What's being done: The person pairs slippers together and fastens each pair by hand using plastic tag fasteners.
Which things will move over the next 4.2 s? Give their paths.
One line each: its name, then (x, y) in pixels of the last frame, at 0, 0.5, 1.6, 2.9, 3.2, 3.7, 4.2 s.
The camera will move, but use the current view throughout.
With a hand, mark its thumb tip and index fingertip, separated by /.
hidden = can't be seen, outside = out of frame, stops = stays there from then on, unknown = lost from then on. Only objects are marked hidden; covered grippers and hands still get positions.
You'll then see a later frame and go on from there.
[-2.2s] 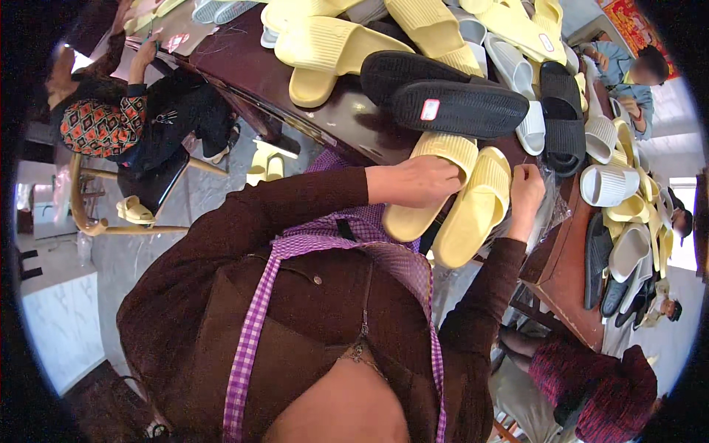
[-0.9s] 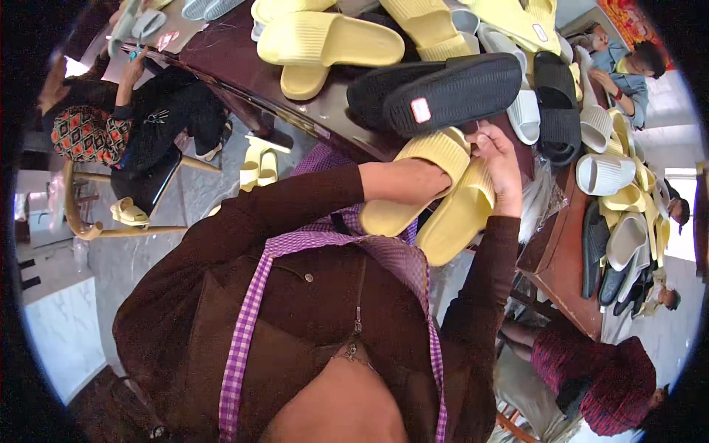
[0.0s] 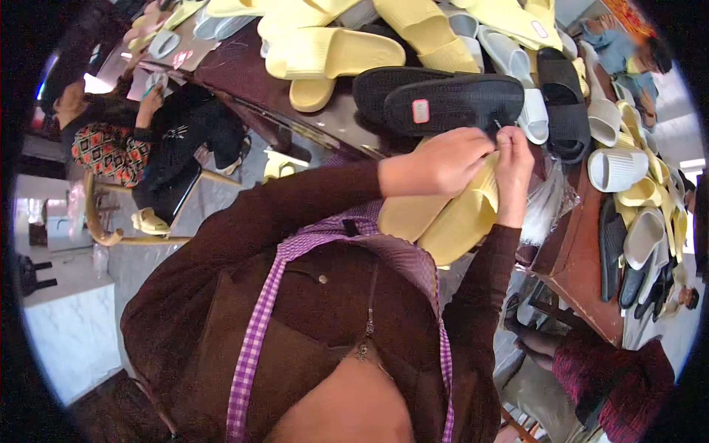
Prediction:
clear plastic tag fastener: (496, 131) (514, 141) (503, 134) (501, 139) (499, 141) (501, 149) (504, 148)
left hand: (480, 164)/(488, 152) (505, 148)/(504, 145) (496, 135)/(497, 137) (494, 140)/(494, 139) (494, 142)/(493, 140) (496, 154)/(494, 151) (500, 148)/(499, 149)
right hand: (500, 134)/(500, 133) (526, 140)/(524, 137) (504, 145)/(506, 144) (503, 148)/(504, 151) (503, 149)/(503, 153) (505, 152)/(503, 158) (508, 153)/(504, 159)

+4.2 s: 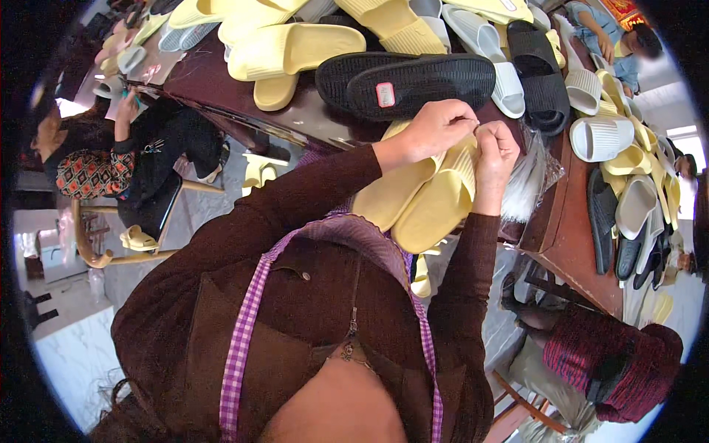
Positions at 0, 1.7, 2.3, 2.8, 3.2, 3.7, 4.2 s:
yellow ribbed slipper: (395, 183) (422, 192) (627, 210) (607, 220) (603, 216) (597, 216) (597, 216)
yellow ribbed slipper: (439, 202) (469, 158) (662, 193) (643, 209) (632, 230) (622, 227) (622, 227)
black slipper with sticker: (421, 86) (421, 86) (418, 105) (423, 108) (441, 116) (437, 114) (420, 100)
black ribbed slipper: (357, 73) (368, 71) (368, 82) (368, 83) (397, 131) (386, 139) (381, 149)
clear plastic tag fastener: (477, 124) (468, 189) hidden hidden hidden hidden hidden
left hand: (473, 125)/(473, 126) (352, 74)/(344, 52) (343, 81)/(354, 69) (328, 98)/(334, 81) (338, 153)/(352, 144) (329, 161)/(341, 139) (326, 123)/(345, 126)
right hand: (483, 129)/(479, 136) (462, 188)/(465, 195) (648, 211)/(649, 215) (622, 234)/(628, 245) (614, 248)/(621, 258) (464, 154)/(468, 136) (424, 163)/(422, 151)

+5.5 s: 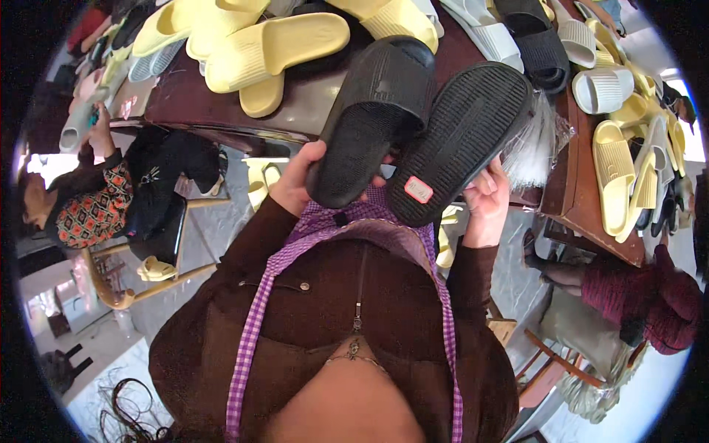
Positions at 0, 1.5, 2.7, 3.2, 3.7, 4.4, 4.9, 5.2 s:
black slipper with sticker: (460, 142) (466, 149) (462, 149) (473, 159) (474, 160) (474, 159) (474, 157) (482, 160)
black ribbed slipper: (371, 120) (382, 115) (406, 82) (430, 83) (434, 83) (438, 83) (440, 82) (458, 94)
left hand: (324, 137)/(373, 137) (322, 162)/(372, 143) (371, 161)/(376, 98) (384, 162)/(386, 98) (384, 161)/(392, 97) (386, 154)/(394, 95) (387, 153)/(395, 94) (402, 162)/(407, 98)

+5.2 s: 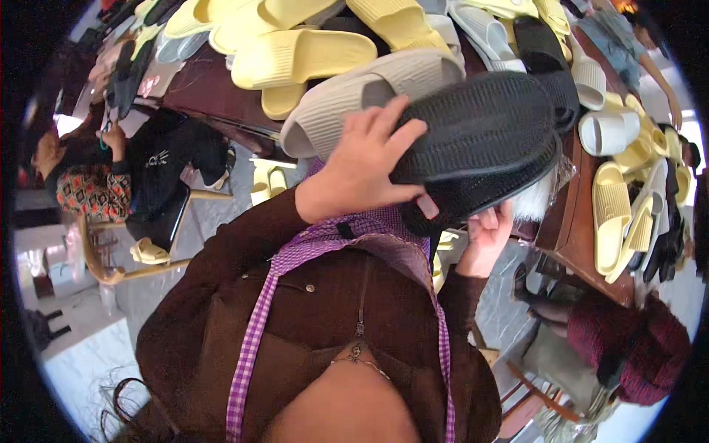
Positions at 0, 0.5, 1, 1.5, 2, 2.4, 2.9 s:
black slipper with sticker: (485, 192) (480, 158) (479, 150) (489, 136) (488, 125) (474, 146) (474, 146)
black ribbed slipper: (472, 127) (416, 130) (422, 133) (426, 147) (429, 125) (403, 144) (404, 150)
light grey ribbed slippers: (369, 97) (369, 97) (369, 97) (353, 99) outside hidden hidden
left hand: (411, 185)/(424, 125) (395, 144)/(432, 157) (375, 175)/(376, 157) (369, 82)/(376, 53) outside outside (410, 77)/(404, 67)
right hand: (508, 194)/(502, 185) (496, 182)/(490, 179) (455, 142)/(469, 142) (454, 160)/(476, 148) (453, 137)/(478, 128) (478, 166)/(494, 151) (404, 224)/(412, 209)

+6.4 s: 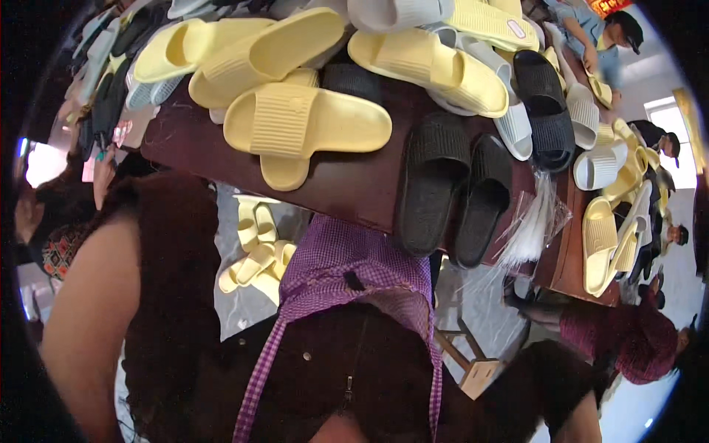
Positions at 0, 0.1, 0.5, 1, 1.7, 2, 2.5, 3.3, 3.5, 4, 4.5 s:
clear plastic tag fastener: hidden hidden hidden (465, 300) (487, 296) (458, 243) (437, 243) (463, 286) (474, 283) (471, 280) (466, 229)
left hand: (81, 250)/(78, 166) (75, 258)/(70, 175) (302, 225)/(319, 186) (459, 300)/(467, 294) (482, 287)/(483, 284) (457, 257)/(460, 259) (421, 269)/(422, 272) (451, 297)/(447, 293) (445, 282)/(444, 275) (434, 283)/(434, 278) (437, 253)/(435, 251)

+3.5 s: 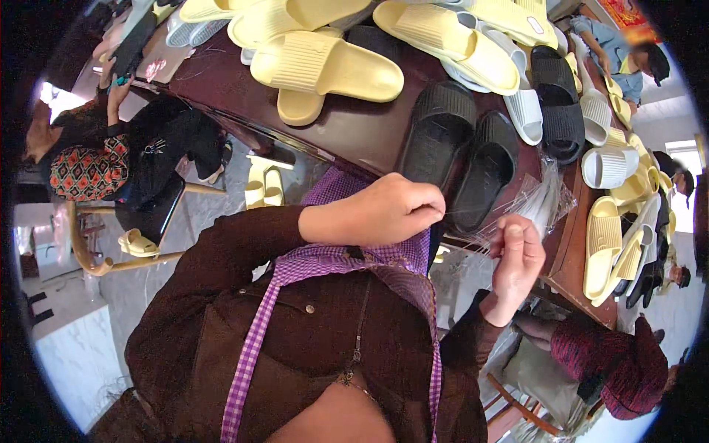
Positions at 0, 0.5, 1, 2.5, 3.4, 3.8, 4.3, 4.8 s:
black ribbed slipper: (435, 142) (435, 142) (435, 142) (447, 129) (464, 148) (461, 148) (415, 187) (415, 187)
clear plastic tag fastener: (471, 229) (468, 230) (469, 190) (502, 116) (531, 129) (539, 130) (492, 101) (486, 104)
left hand: (440, 220)/(439, 215) (429, 222)/(429, 216) (436, 204)/(435, 201) (454, 171)/(456, 163) (453, 187)/(457, 181) (448, 185)/(465, 175) (489, 106)/(489, 97) (473, 105)/(472, 106)
right hand: (505, 221)/(497, 218) (520, 231)/(505, 237) (488, 184)/(489, 194) (514, 118)/(514, 116) (532, 133)/(533, 130) (537, 133)/(539, 132) (499, 105)/(499, 105) (501, 116)/(502, 111)

